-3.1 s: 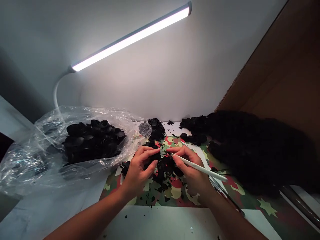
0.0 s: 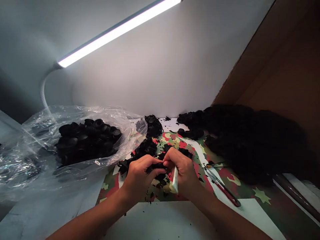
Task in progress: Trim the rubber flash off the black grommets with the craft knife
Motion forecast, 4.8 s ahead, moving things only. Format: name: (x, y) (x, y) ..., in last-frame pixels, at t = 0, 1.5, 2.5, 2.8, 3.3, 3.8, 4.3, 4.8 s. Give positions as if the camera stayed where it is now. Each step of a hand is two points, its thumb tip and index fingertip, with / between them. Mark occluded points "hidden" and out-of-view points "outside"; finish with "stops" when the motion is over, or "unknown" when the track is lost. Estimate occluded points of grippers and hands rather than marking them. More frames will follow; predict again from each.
white craft knife: (175, 179) (207, 159) (197, 171) (198, 163) (196, 170) (188, 191) (200, 157) (188, 150)
black rubber grommet: (157, 167) (155, 163) (156, 166) (156, 162) (156, 164) (155, 163) (155, 160) (158, 160)
left hand: (162, 166)/(163, 165) (157, 163)/(157, 163) (161, 167)/(160, 166) (159, 163)/(155, 164) (158, 162)/(155, 164) (158, 161)/(155, 164) (158, 160)/(155, 155) (161, 164)/(157, 156)
right hand: (168, 163)/(170, 168) (187, 146)/(169, 154) (173, 152)/(170, 156) (168, 159)/(170, 163) (165, 165)/(167, 168) (166, 163)/(163, 168) (172, 156)/(170, 162) (164, 157)/(167, 165)

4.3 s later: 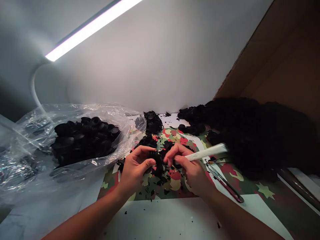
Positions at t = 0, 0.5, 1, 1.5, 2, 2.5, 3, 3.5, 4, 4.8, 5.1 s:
white craft knife: (202, 154) (189, 147) (188, 145) (209, 151) (203, 177) (201, 174) (198, 184) (200, 174) (198, 183) (203, 162) (201, 170)
left hand: (158, 158)/(155, 152) (161, 163)/(157, 154) (161, 162)/(158, 158) (159, 160)/(157, 162) (157, 160)/(158, 162) (158, 160)/(157, 162) (158, 160)/(157, 162) (157, 159)/(156, 162) (158, 160)/(157, 163) (160, 163)/(160, 154) (162, 166)/(161, 156)
right hand: (173, 154)/(171, 160) (164, 155)/(167, 163) (165, 155)/(168, 163) (195, 140)/(173, 153) (169, 165)/(169, 169) (168, 164)/(172, 170) (167, 161)/(170, 168) (166, 163)/(171, 169) (166, 162)/(169, 169) (173, 146)/(169, 161) (168, 152)/(167, 166)

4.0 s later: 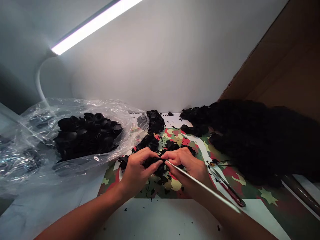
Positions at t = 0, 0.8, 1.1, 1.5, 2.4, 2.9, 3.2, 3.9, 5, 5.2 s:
white craft knife: (201, 185) (206, 164) (204, 172) (184, 190) (172, 179) (172, 178) (183, 160) (190, 177) (194, 178) (194, 168)
black rubber grommet: (155, 161) (160, 159) (160, 160) (160, 154) (158, 164) (162, 167) (160, 166) (157, 157) (154, 153) (151, 163)
left hand: (160, 159)/(159, 162) (162, 163)/(162, 153) (164, 165)/(163, 155) (164, 162)/(161, 154) (162, 167)/(165, 169) (165, 169)/(165, 175) (164, 170)/(163, 171) (161, 159)/(159, 158) (153, 150)/(160, 146) (161, 160)/(171, 156)
right hand: (169, 162)/(171, 169) (176, 146)/(171, 161) (171, 151)/(169, 166) (163, 161)/(162, 165) (163, 164)/(160, 163) (169, 162)/(169, 167) (178, 147)/(180, 151) (169, 156)/(168, 161) (173, 148)/(170, 159) (179, 144)/(176, 152)

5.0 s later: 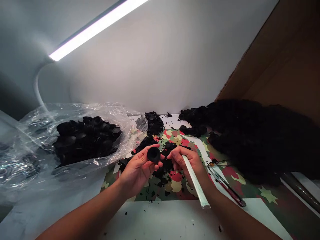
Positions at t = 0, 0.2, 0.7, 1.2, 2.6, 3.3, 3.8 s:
white craft knife: (194, 179) (194, 169) (192, 157) (178, 163) (196, 174) (207, 169) (196, 184)
black rubber grommet: (154, 155) (151, 165) (107, 136) hidden hidden hidden hidden
strip of untrimmed black grommets: hidden hidden hidden (168, 153) (159, 170) (165, 170) (164, 175)
left hand: (153, 152)/(159, 147) (161, 161)/(170, 157) (120, 126)/(125, 126) (162, 158)/(166, 151) (165, 154)/(158, 150) (167, 159)/(166, 144) (163, 163)/(163, 139)
right hand: (173, 150)/(170, 161) (178, 145)/(176, 153) (181, 140)/(183, 149) (170, 152)/(174, 154) (172, 155)/(172, 162) (177, 152)/(179, 160) (172, 161)/(171, 166)

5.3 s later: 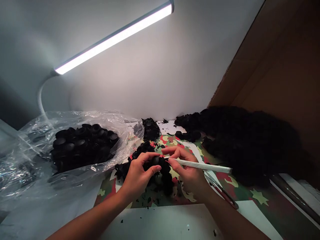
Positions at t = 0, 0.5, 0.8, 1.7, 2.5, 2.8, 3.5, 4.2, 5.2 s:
white craft knife: (201, 166) (176, 180) (170, 184) (172, 179) (171, 179) (171, 185) (171, 191) (171, 199) (182, 210)
black rubber grommet: (155, 161) (156, 165) (155, 165) (155, 162) (154, 163) (156, 166) (154, 160) (155, 161) (148, 166)
strip of untrimmed black grommets: (166, 179) (166, 181) (162, 180) (162, 176) (158, 178) (160, 180) (158, 172) (165, 177) (164, 171)
left hand: (160, 165)/(160, 156) (153, 168)/(160, 164) (154, 167)/(161, 166) (159, 165)/(161, 158) (161, 167)/(156, 165) (164, 170)/(158, 169) (160, 165)/(156, 155) (156, 162)/(149, 161) (147, 158)/(148, 161)
right hand: (171, 158)/(171, 164) (158, 163)/(159, 164) (160, 162)/(165, 170) (161, 163)/(159, 159) (158, 166)/(156, 163) (166, 165)/(165, 168) (168, 155)/(164, 157) (163, 166)/(168, 177) (167, 175)/(173, 188)

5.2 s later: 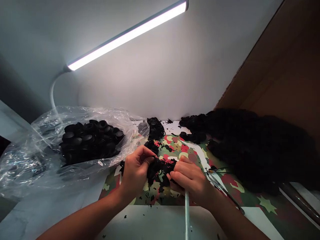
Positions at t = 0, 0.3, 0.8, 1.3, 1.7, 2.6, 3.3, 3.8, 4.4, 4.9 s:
white craft knife: (187, 210) (200, 159) (183, 162) (183, 173) (207, 164) (181, 169) (175, 160) (182, 149) (185, 154) (187, 160)
black rubber grommet: (153, 164) (154, 160) (160, 161) (163, 164) (160, 162) (159, 166) (161, 167) (160, 171) (161, 163) (161, 162)
strip of untrimmed black grommets: (170, 170) (192, 163) (196, 165) (200, 166) stops
left hand: (152, 156)/(153, 159) (151, 151)/(149, 154) (160, 156)/(156, 160) (160, 156)/(166, 154) (166, 164)/(165, 152) (166, 173)/(165, 165) (170, 169)/(164, 167) (172, 178)/(166, 173) (165, 167)/(161, 159) (164, 166)/(161, 156)
right hand: (172, 174)/(178, 188) (183, 152)/(185, 158) (179, 150)/(175, 153) (167, 160)/(166, 164) (192, 148)/(174, 155) (167, 164)/(167, 169) (172, 167)/(172, 168) (176, 152)/(180, 155) (165, 161)/(168, 172) (165, 164)/(167, 171)

